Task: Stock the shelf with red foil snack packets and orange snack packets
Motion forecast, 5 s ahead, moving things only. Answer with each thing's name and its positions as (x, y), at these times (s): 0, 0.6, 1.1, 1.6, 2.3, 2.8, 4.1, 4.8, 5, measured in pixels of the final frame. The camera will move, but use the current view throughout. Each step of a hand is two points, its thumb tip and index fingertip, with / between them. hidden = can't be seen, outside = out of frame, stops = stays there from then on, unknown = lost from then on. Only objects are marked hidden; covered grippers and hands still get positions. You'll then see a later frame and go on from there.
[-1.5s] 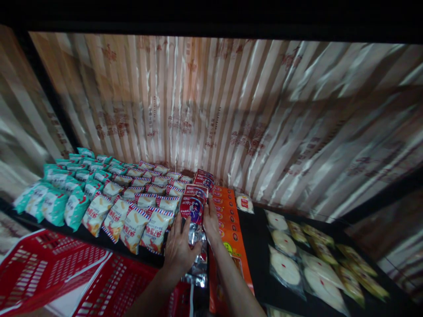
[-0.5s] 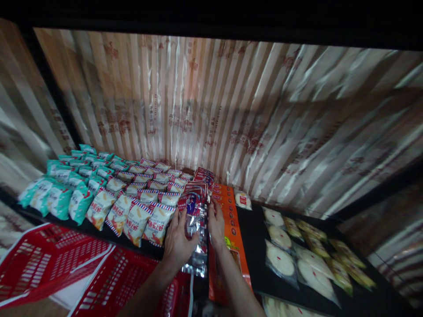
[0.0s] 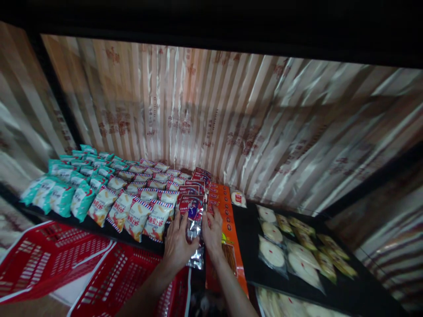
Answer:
red foil snack packet: (192, 218) (189, 220) (190, 215) (203, 214) (193, 211) (194, 210) (191, 204) (195, 207) (195, 206)
left hand: (192, 238)/(185, 213) (190, 240)/(182, 214) (191, 234)/(180, 210) (183, 220)/(173, 202) (199, 218)/(190, 199) (200, 218)/(190, 202) (195, 223)/(192, 205) (198, 221)/(192, 203) (198, 219)/(192, 203)
right hand: (204, 213)/(200, 213) (203, 216)/(200, 213) (200, 213)/(199, 217) (215, 216)/(211, 220) (205, 227)/(205, 227) (208, 229)/(206, 226) (194, 185)/(195, 180) (202, 199)/(208, 196) (199, 200)/(207, 194)

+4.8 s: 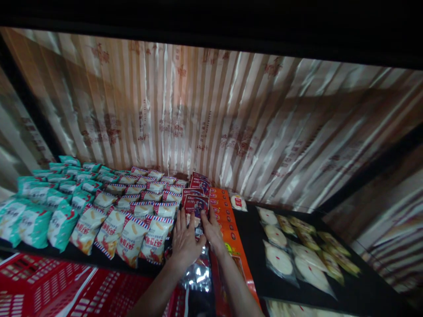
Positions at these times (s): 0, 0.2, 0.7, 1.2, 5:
red foil snack packet: (196, 218) (196, 218) (197, 213) (199, 209) (195, 209)
right hand: (203, 209)/(209, 204) (201, 211)/(207, 203) (202, 213)/(207, 206) (201, 212)/(205, 205) (190, 188)/(190, 184)

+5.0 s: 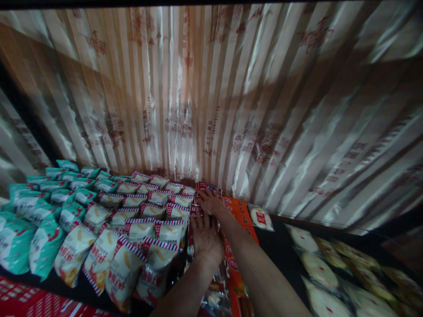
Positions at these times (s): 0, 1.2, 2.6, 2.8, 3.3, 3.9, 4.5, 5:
red foil snack packet: (206, 227) (206, 234) (205, 244) (203, 247) (202, 242) (203, 246) (202, 251) (192, 261)
left hand: (220, 229)/(217, 214) (219, 233)/(215, 211) (225, 239)/(224, 222) (222, 254)/(215, 227) (215, 255)/(208, 231) (213, 249)/(206, 227) (202, 240)/(203, 230) outside
right hand: (198, 198)/(198, 192) (225, 271)/(221, 251) (224, 310)/(222, 279) (220, 313)/(220, 280) (217, 304)/(218, 276) (227, 277)/(223, 260) (205, 275)/(209, 249) (203, 269)/(211, 247)

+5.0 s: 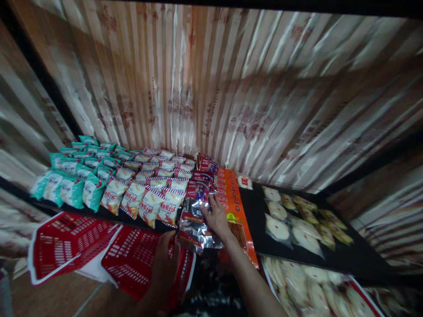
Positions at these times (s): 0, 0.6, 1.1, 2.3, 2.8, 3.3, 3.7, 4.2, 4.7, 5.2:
red foil snack packet: (196, 203) (197, 203) (201, 198) (204, 199) (206, 197) (205, 198) (205, 200) (204, 199) (203, 193) (203, 192)
red foil snack packet: (192, 229) (197, 227) (201, 221) (204, 226) (204, 226) hidden hidden hidden hidden hidden
left hand: (178, 242)/(178, 234) (189, 223)/(189, 227) (197, 218)/(193, 216) (198, 215)/(192, 200) (200, 207)/(194, 195) (199, 208)/(194, 195) (208, 215)/(209, 201) (211, 216)/(208, 202) (213, 216)/(210, 201) (213, 217)/(210, 199)
right hand: (203, 205)/(209, 195) (204, 204)/(209, 195) (216, 205)/(217, 200) (214, 203)/(213, 197) (213, 202)/(212, 195) (212, 202)/(213, 195) (213, 202)/(215, 194) (210, 183)/(216, 174) (205, 180)/(207, 173) (206, 179)/(210, 170)

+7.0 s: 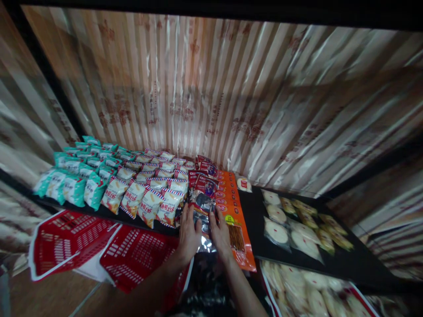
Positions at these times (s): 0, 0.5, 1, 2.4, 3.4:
left hand: (196, 220)/(192, 206) (197, 219)/(192, 204) (197, 213)/(190, 200) (197, 211)/(194, 198) (198, 211)/(195, 197)
right hand: (212, 213)/(215, 207) (207, 212)/(215, 207) (208, 212)/(215, 207) (207, 209)/(212, 203) (214, 199)/(218, 195)

